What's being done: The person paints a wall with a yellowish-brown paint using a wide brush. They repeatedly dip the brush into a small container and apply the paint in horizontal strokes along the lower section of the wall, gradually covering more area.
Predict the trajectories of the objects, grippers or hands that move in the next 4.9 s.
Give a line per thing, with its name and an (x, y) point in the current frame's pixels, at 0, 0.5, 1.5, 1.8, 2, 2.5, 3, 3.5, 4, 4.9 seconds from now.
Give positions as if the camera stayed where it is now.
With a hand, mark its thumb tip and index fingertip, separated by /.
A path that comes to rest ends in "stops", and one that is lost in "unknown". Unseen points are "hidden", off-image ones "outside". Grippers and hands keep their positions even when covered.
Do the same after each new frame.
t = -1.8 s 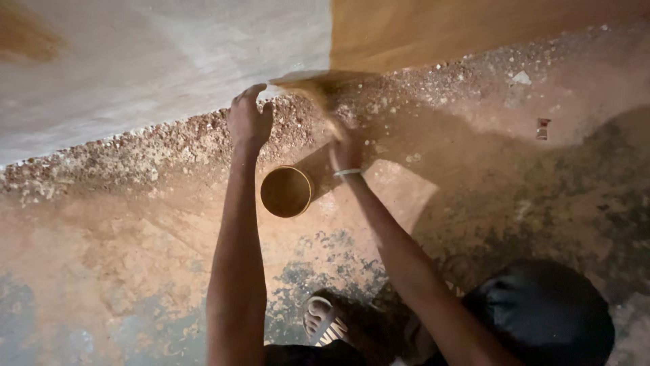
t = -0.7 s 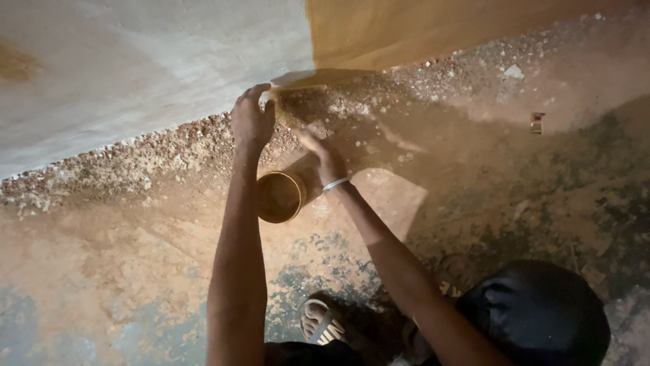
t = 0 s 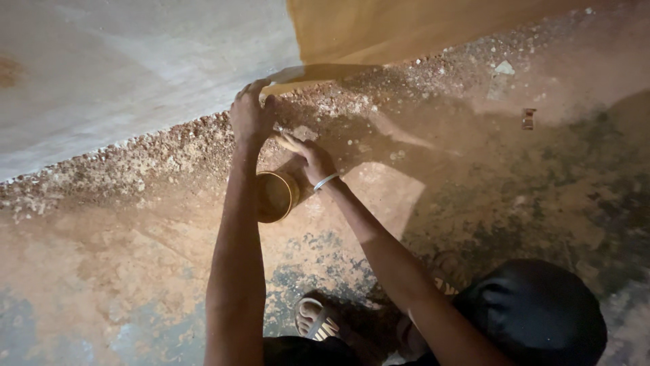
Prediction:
wide paintbrush with wooden handle: (280, 137) (299, 115) (370, 103) (275, 130) (348, 101) (331, 107) (308, 108) (296, 121) (366, 93) (312, 111)
left hand: (270, 98)/(268, 82) (257, 99)/(258, 83) (255, 99)/(259, 85) (254, 99)/(257, 85) (258, 100)/(259, 82) (258, 97)/(261, 79) (279, 85)/(287, 76) (279, 93)/(281, 81) (274, 97)/(276, 82) (275, 90)/(277, 73)
right hand: (308, 162)/(291, 139) (314, 146)/(314, 125) (345, 131)/(355, 118) (307, 144)/(296, 128) (335, 132)/(347, 116) (330, 136)/(335, 117) (330, 141)/(332, 124) (323, 145)/(321, 124) (352, 125)/(368, 108) (328, 138)/(331, 121)

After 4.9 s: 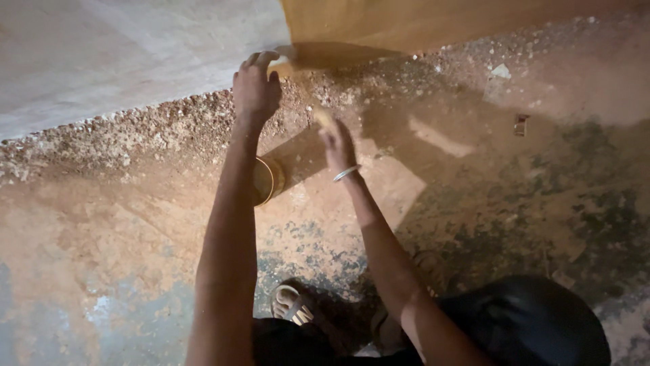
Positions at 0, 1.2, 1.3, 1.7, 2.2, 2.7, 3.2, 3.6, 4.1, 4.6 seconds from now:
wide paintbrush with wooden handle: (311, 100) (299, 107) (333, 97) (324, 99) (377, 81) (396, 82) (364, 81) (312, 83) (261, 145) (254, 169)
left hand: (273, 76)/(276, 57) (279, 76)/(280, 52) (281, 76)/(280, 53) (276, 77)/(276, 56) (243, 73)/(253, 58) (245, 74)/(250, 46) (250, 89)/(250, 65) (237, 124)/(240, 118) (235, 142)/(233, 149) (237, 139)/(238, 142)
right hand: (325, 130)/(330, 112) (323, 138)/(324, 119) (339, 131)/(346, 116) (330, 129)/(336, 110) (357, 114)/(365, 109) (367, 112)/(382, 103) (356, 110)/(365, 104) (334, 124)/(335, 106) (288, 125)/(283, 129) (258, 174)/(270, 168)

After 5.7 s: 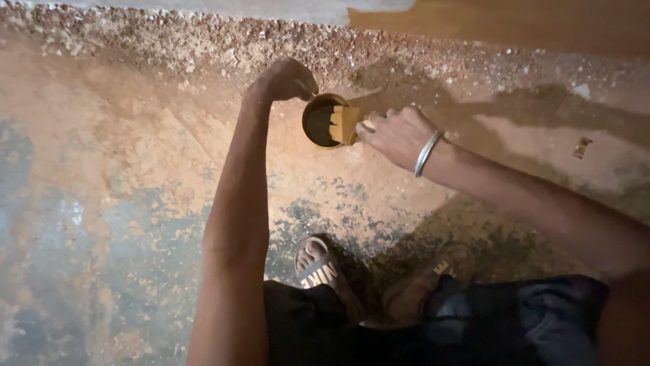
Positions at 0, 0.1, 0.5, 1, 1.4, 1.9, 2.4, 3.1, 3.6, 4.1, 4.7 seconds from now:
wide paintbrush with wooden handle: (350, 125) (350, 128) (364, 131) (374, 132) (359, 115) (372, 116) (380, 113) (378, 113) (360, 117) (377, 119) (356, 121)
left hand: (310, 99)/(315, 91) (309, 99)/(316, 93) (309, 100)/(314, 88) (311, 99)/(310, 88) (308, 96)/(304, 81) (307, 98)/(307, 76) stops
right hand: (382, 136)/(363, 126) (387, 138)/(364, 127) (415, 137)/(380, 133) (423, 134)/(395, 131) (399, 116)/(397, 119) (415, 111)/(410, 114) (424, 106)/(420, 108) (419, 120)/(413, 112) (402, 125)/(389, 107) (419, 127)/(414, 116) (408, 122)/(370, 115)

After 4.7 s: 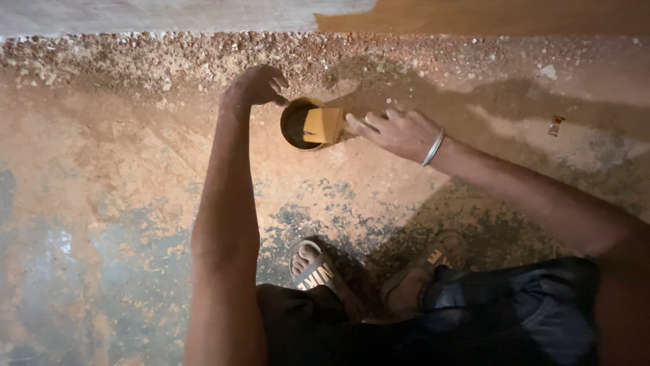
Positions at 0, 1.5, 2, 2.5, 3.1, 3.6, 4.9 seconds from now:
wide paintbrush with wooden handle: (333, 125) (360, 46) (436, 55) (351, 49) (344, 60) (416, 50) (338, 63)
left hand: (284, 104)/(286, 87) (313, 48)/(314, 25) (310, 48)/(315, 22) (315, 45)/(316, 17) (314, 43)/(316, 16) (318, 40)/(320, 14) (314, 43)/(324, 17)
right hand: (384, 121)/(346, 118) (372, 71)/(378, 66) (408, 82)/(419, 83) (361, 85)/(366, 82) (358, 96)/(362, 92) (405, 86)/(414, 81) (346, 100)/(354, 88)

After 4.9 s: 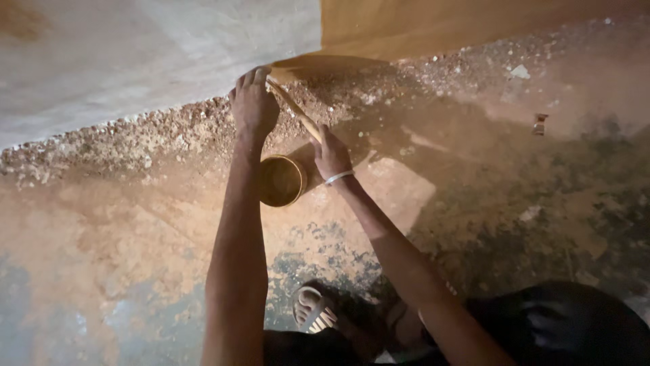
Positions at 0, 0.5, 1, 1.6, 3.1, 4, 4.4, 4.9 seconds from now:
wide paintbrush with wooden handle: (295, 107) (399, 86) (342, 88) (306, 121) (331, 104) (325, 106) (437, 82) (428, 84)
left hand: (263, 97)/(267, 71) (267, 96)/(270, 68) (264, 94)/(270, 67) (290, 93)/(289, 67) (294, 102)/(298, 74) (292, 100)/(301, 74) (297, 100)/(303, 74) (321, 95)/(320, 60)
right hand: (311, 140)/(317, 126) (376, 117)/(391, 109) (343, 122)/(347, 117) (326, 145)/(330, 125) (339, 137)/(341, 127) (342, 140)/(348, 132) (416, 108)/(426, 110) (410, 119)/(426, 109)

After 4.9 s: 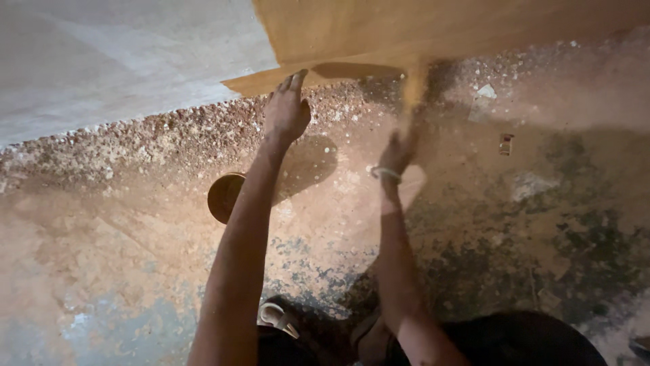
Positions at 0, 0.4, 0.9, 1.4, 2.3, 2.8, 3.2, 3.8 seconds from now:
wide paintbrush with wooden handle: (413, 95) (340, 102) (448, 93) (330, 118) (408, 88) (309, 135) (446, 89) (387, 94)
left hand: (302, 104)/(301, 69) (300, 95)/(302, 65) (300, 97)/(306, 71) (298, 96)/(307, 71) (289, 97)/(299, 71) (292, 96)/(299, 67) (288, 96)/(296, 70) (291, 89)/(298, 68)
right hand: (394, 129)/(412, 119) (347, 141)/(355, 128) (424, 120)/(430, 121) (345, 146)/(354, 132) (403, 124)/(404, 122) (309, 146)/(319, 136) (425, 118)/(429, 115) (383, 128)/(388, 124)

